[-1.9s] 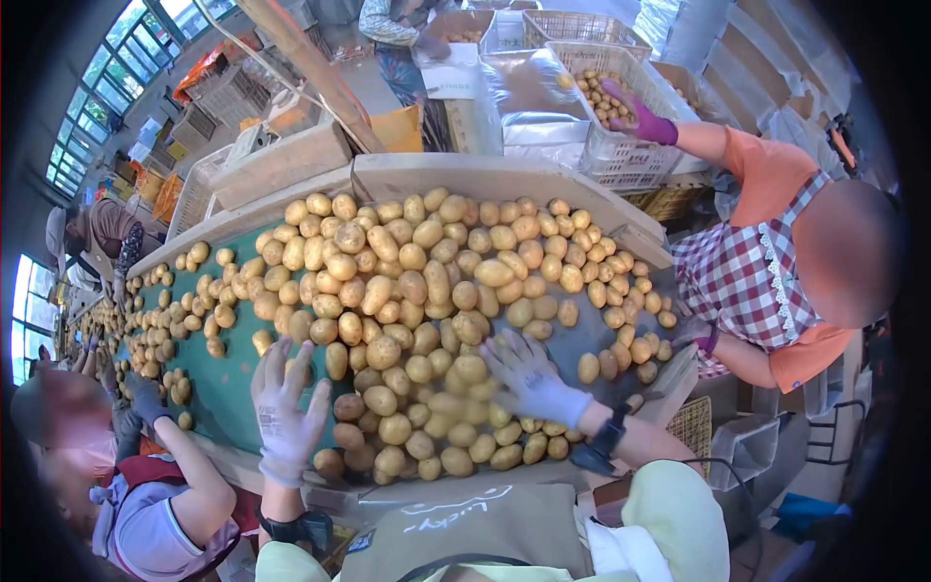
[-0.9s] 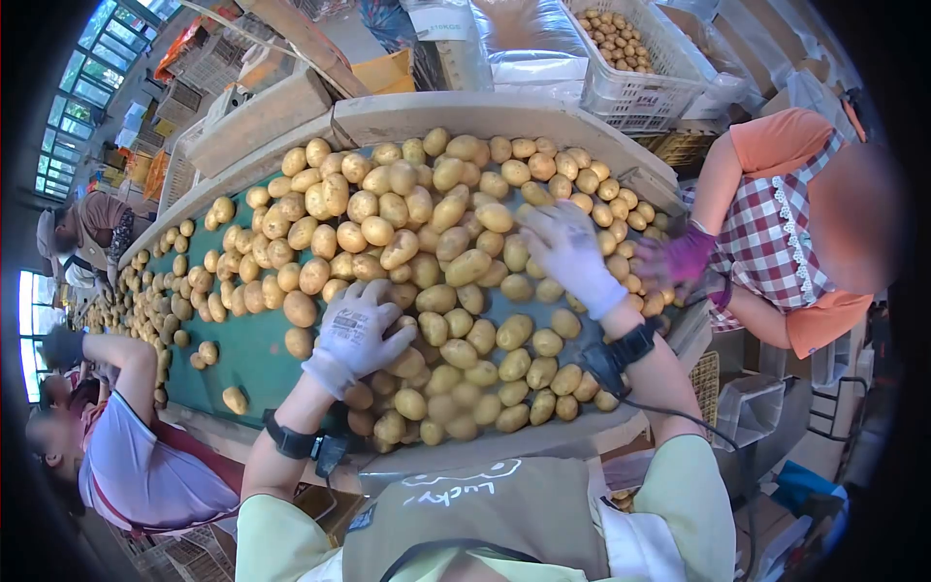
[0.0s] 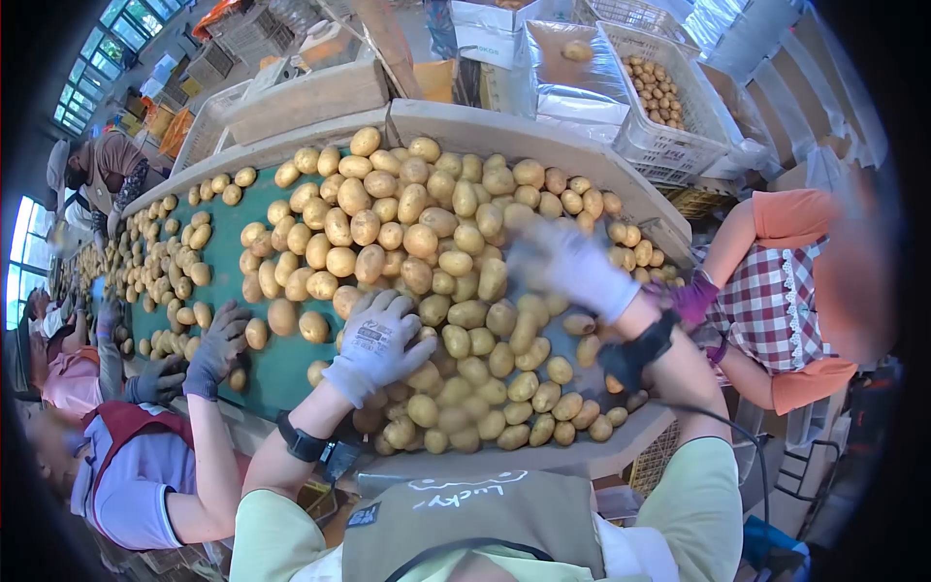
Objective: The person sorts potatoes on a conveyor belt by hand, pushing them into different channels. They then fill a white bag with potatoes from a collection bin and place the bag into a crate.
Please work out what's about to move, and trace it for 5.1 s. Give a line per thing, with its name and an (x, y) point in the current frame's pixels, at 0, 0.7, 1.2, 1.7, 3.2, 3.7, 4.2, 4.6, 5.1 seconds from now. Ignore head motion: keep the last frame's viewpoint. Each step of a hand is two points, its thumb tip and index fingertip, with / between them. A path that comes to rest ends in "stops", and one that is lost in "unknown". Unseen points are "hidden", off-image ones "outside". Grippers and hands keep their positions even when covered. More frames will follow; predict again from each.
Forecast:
yellow potato: hidden hidden hidden hidden hidden (389, 313) (109, 104) hidden hidden
left hand: (430, 342)/(413, 330) (430, 339)/(416, 325) (430, 342)/(419, 326) (431, 345)/(417, 331) (428, 345)/(416, 331) (426, 345)/(421, 319) (167, 114)/(132, 80) (436, 326)/(443, 289) (417, 355)/(429, 308)
right hand: (520, 270)/(520, 237) (543, 276)/(545, 257) (500, 320)/(494, 287) (503, 264)/(511, 242) (514, 235)/(514, 215) (483, 262)/(492, 225) (466, 296)/(473, 231) (568, 269)/(567, 247) (516, 240)/(512, 207)

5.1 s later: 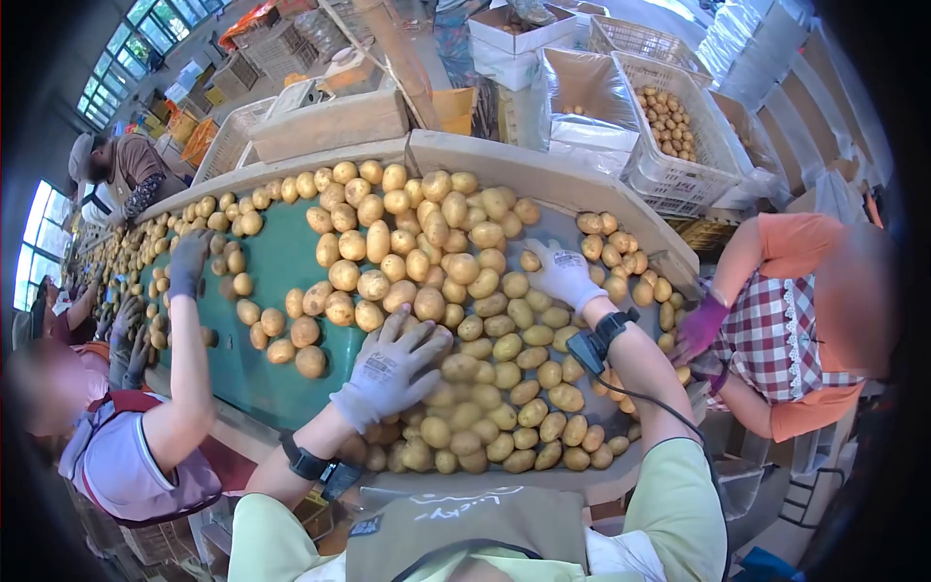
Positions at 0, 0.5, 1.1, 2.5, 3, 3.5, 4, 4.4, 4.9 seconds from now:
left hand: (432, 378)/(445, 335) (433, 376)/(447, 334) (427, 384)/(442, 341) (424, 371)/(436, 337) (430, 374)/(443, 340) (426, 379)/(437, 350) stops
right hand: (529, 273)/(526, 241) (489, 248)/(497, 217) (449, 280)/(455, 257) (563, 203)/(569, 186) (536, 344)/(521, 308) (543, 332)/(534, 289) (488, 282)/(483, 254) (536, 270)/(535, 255) (576, 257)/(573, 237)

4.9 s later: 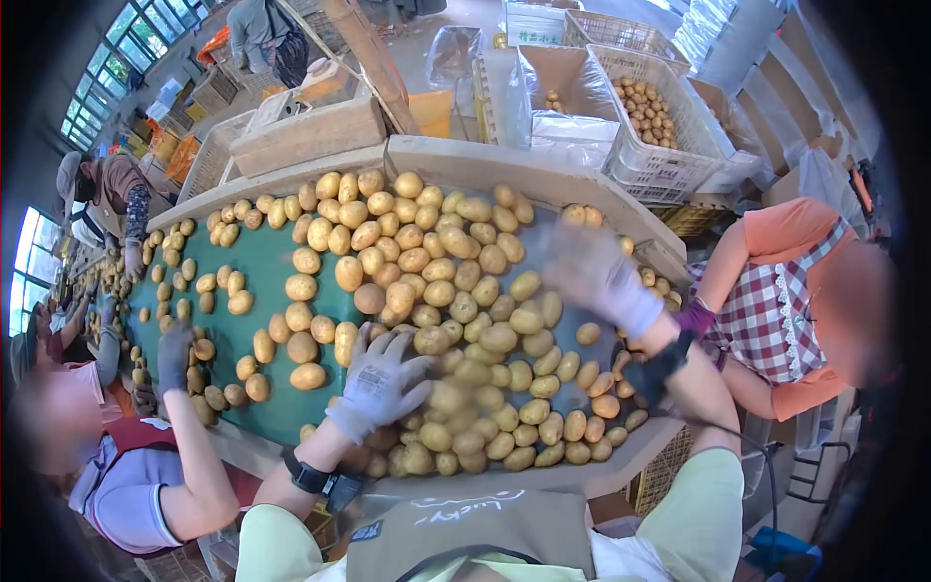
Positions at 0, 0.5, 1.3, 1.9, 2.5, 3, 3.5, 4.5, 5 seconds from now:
pair of yellow potatoes: hidden hidden hidden hidden (474, 241) (542, 169) hidden hidden hidden
left hand: (427, 386)/(429, 362) (426, 391)/(428, 362) (430, 378)/(433, 347) (407, 368)/(403, 350) (410, 369)/(405, 355) (411, 372)/(407, 357) (421, 406)/(418, 370) (404, 396)/(402, 364) (406, 423)/(405, 407)
right hand: (563, 256)/(560, 236) (530, 334)/(521, 315) (512, 302)/(500, 282) (515, 294)/(502, 272) (468, 286)/(456, 240) (548, 246)/(525, 221) (494, 396)/(486, 361) (498, 434)/(491, 390) (543, 381)/(539, 362)

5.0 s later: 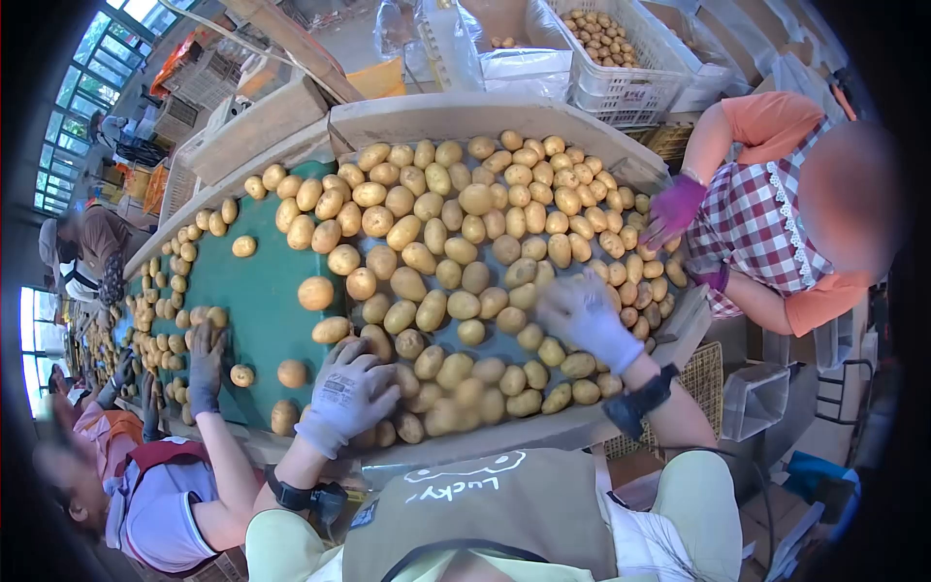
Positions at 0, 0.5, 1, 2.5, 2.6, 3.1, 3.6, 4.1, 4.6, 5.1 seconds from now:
yellow potato: hidden hidden hidden (528, 227) (526, 225) outside hidden hidden hidden hidden
left hand: (400, 393)/(398, 375) (411, 384)/(404, 368) (406, 384)/(399, 364) (410, 388)/(403, 371) (409, 390)/(402, 370) (409, 384)/(399, 372) (411, 411)/(416, 382) (387, 388)/(400, 347) (386, 411)/(393, 388) (382, 415)/(388, 393)
right hand: (539, 323)/(531, 303) (470, 208)/(461, 178) (497, 231)/(476, 200) (539, 240)/(534, 227) (528, 232)/(526, 225) (400, 49)/outside (539, 349)/(538, 310) (533, 356)/(526, 309) (522, 346)/(518, 285) (466, 361)/(459, 354)

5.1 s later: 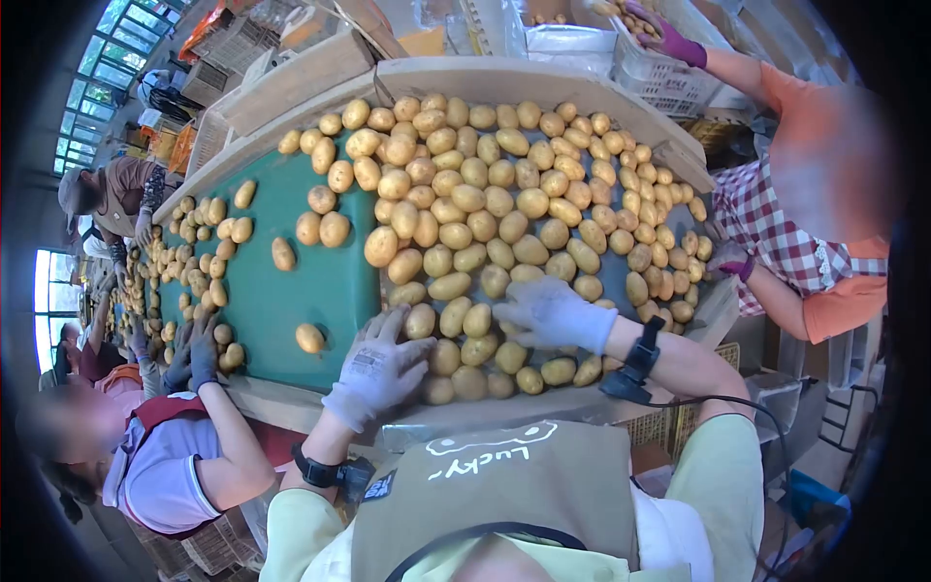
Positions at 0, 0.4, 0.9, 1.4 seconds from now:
yellow potato: hidden hidden (475, 382) (638, 52)
right hand: (511, 314)/(505, 307) (500, 335)/(484, 327) (509, 384)/(500, 376) (640, 121)/(640, 94)

